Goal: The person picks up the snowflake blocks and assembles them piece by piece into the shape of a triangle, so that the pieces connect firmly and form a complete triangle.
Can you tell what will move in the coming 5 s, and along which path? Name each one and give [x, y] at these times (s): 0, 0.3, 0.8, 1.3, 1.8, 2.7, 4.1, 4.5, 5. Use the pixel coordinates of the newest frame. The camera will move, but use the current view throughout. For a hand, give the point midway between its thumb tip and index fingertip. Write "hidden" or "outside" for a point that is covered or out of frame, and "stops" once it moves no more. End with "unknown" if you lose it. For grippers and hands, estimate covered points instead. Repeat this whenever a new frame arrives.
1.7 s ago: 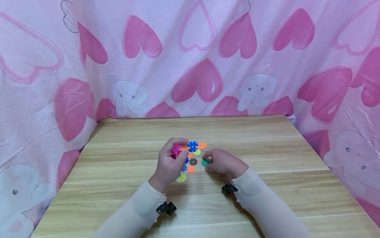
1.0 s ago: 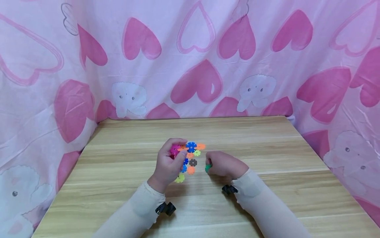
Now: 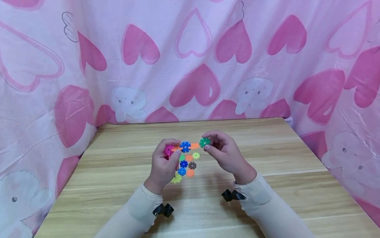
orange snowflake block: [190, 173] [190, 173] [190, 173] [190, 173] [190, 173] [190, 173] [200, 170] [201, 149] [208, 140]
right hand: [204, 143] [202, 144] [201, 145] [202, 147] [202, 148] [190, 167] [199, 174] [201, 150] [208, 140]

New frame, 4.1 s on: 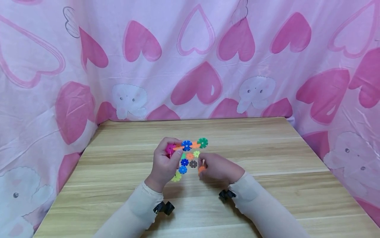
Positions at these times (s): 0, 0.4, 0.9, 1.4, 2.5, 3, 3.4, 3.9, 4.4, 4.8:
orange snowflake block: [202, 169] [203, 148] [211, 139] [211, 141] [210, 142] [212, 141] [215, 143] [217, 145] [216, 147] [218, 142]
right hand: [200, 173] [202, 149] [210, 139] [209, 141] [207, 142] [209, 140] [203, 144] [203, 147] [203, 149] [203, 144]

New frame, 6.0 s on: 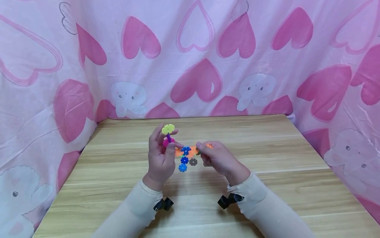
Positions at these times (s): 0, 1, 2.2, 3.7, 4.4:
multicolored snowflake block assembly: [178, 152] [176, 161] [178, 163] [184, 171] [184, 172]
dark green snowflake block: [200, 151] [201, 162] [203, 166] [202, 179] [201, 180]
orange snowflake block: [210, 147] [210, 163] [211, 169] [208, 183] [206, 184]
light blue snowflake block: [182, 168] [182, 168] [205, 170] [200, 144] [199, 145]
left hand: [170, 133] [165, 129] [172, 133] [190, 144] [191, 145]
right hand: [198, 151] [192, 157] [207, 170] [198, 145] [198, 145]

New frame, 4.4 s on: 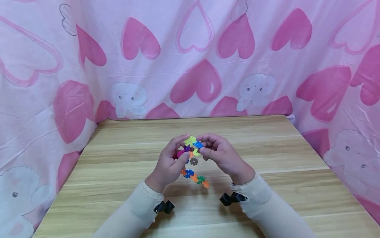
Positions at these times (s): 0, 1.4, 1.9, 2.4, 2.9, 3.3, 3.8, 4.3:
orange snowflake block: [205, 184] [208, 179] [209, 178] [208, 175] [208, 178] [210, 184] [209, 185] [214, 182]
light blue snowflake block: [198, 145] [192, 142] [191, 141] [190, 140] [191, 142] [191, 144] [192, 144] [188, 151]
brown snowflake block: [194, 161] [205, 167] [205, 168] [200, 144] [199, 145] [199, 147] [200, 146] [197, 151]
left hand: [190, 145] [184, 143] [182, 143] [181, 142] [182, 143] [183, 145] [183, 146] [189, 151]
right hand: [197, 145] [204, 172] [205, 171] [200, 145] [201, 144] [200, 146] [200, 147] [196, 149]

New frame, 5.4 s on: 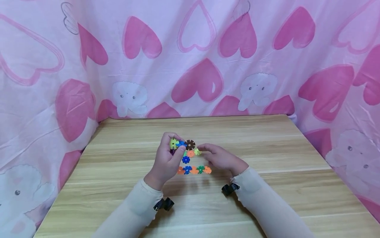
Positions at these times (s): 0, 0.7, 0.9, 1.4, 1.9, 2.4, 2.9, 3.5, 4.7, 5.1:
yellow snowflake block: [197, 151] [205, 160] [206, 163] [211, 165] [206, 148] [203, 146] [202, 149] stops
orange snowflake block: [191, 154] [191, 154] [191, 154] [191, 154] [191, 154] [191, 154] [191, 154] [191, 154] [191, 154] [204, 160]
left hand: [183, 144] [186, 147] [187, 147] [185, 146] [184, 145] [187, 145] [190, 149] [189, 147] [186, 146] [186, 146]
right hand: [200, 151] [204, 161] [206, 166] [212, 168] [205, 149] [202, 146] [200, 150] [198, 151] [196, 152] [205, 159]

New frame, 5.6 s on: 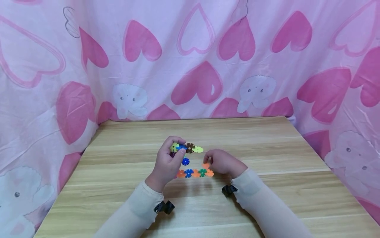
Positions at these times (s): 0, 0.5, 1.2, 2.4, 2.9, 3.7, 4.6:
orange snowflake block: [206, 165] [209, 166] [204, 145] stops
dark blue snowflake block: [185, 161] [185, 161] [185, 161] [185, 161] [185, 161] [185, 161] [204, 163]
right hand: [208, 169] [211, 168] [205, 145] [203, 146] [206, 137] [190, 165] [205, 166]

